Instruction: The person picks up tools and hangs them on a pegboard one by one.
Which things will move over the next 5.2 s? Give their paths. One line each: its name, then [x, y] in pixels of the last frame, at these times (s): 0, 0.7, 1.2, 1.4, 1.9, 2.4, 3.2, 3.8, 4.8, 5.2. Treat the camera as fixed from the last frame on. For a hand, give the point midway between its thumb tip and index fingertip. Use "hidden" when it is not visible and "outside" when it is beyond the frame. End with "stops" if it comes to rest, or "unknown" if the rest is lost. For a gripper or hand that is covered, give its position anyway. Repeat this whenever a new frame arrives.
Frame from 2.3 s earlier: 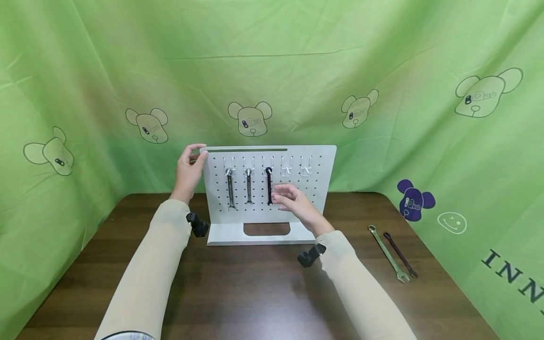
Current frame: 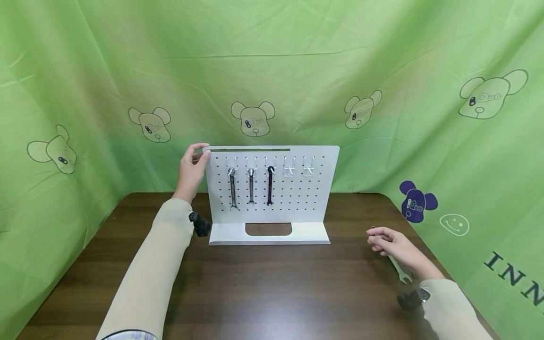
large silver wrench: [392, 258] [392, 258] [389, 254] [387, 254] [386, 255] [385, 256] [382, 257] [380, 252] [346, 237] [330, 227]
right hand: [383, 237] [403, 246] [399, 247] [398, 248] [396, 251] [395, 252] [390, 250] [388, 246] [356, 230] [341, 222]

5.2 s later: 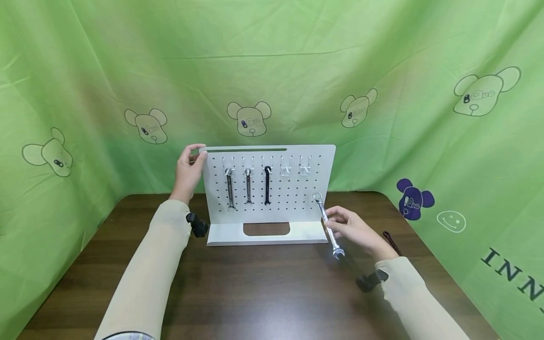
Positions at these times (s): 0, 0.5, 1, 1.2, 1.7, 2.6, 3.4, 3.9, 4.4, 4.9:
large silver wrench: [327, 226] [311, 213] [296, 206] [295, 204] [292, 203] [287, 197] [285, 191] stops
right hand: [339, 220] [323, 207] [310, 200] [309, 198] [306, 198] [302, 193] [306, 194] [315, 201] [334, 212] [356, 220]

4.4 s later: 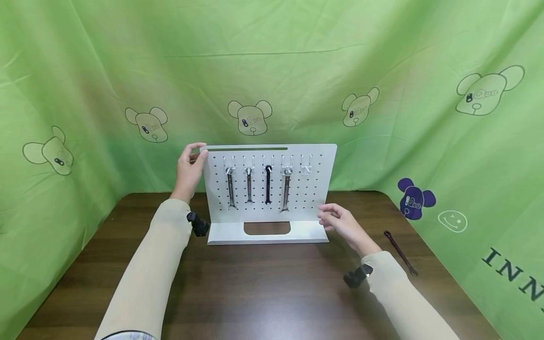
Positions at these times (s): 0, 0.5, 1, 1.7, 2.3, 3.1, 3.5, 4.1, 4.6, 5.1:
purple wrench: [400, 252] [400, 252] [400, 252] [400, 252] [401, 252] [400, 251] [400, 251] [379, 241] [350, 228] [328, 207]
right hand: [334, 212] [357, 219] [385, 229] [411, 241] [412, 246] [411, 247] [410, 246] [389, 240] [359, 225] [339, 204]

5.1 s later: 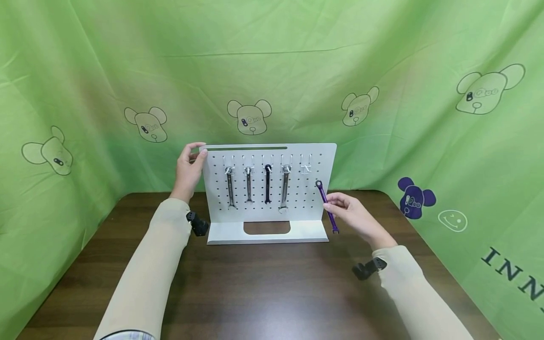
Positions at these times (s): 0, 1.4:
purple wrench: [327, 207] [310, 192]
right hand: [339, 203] [322, 190]

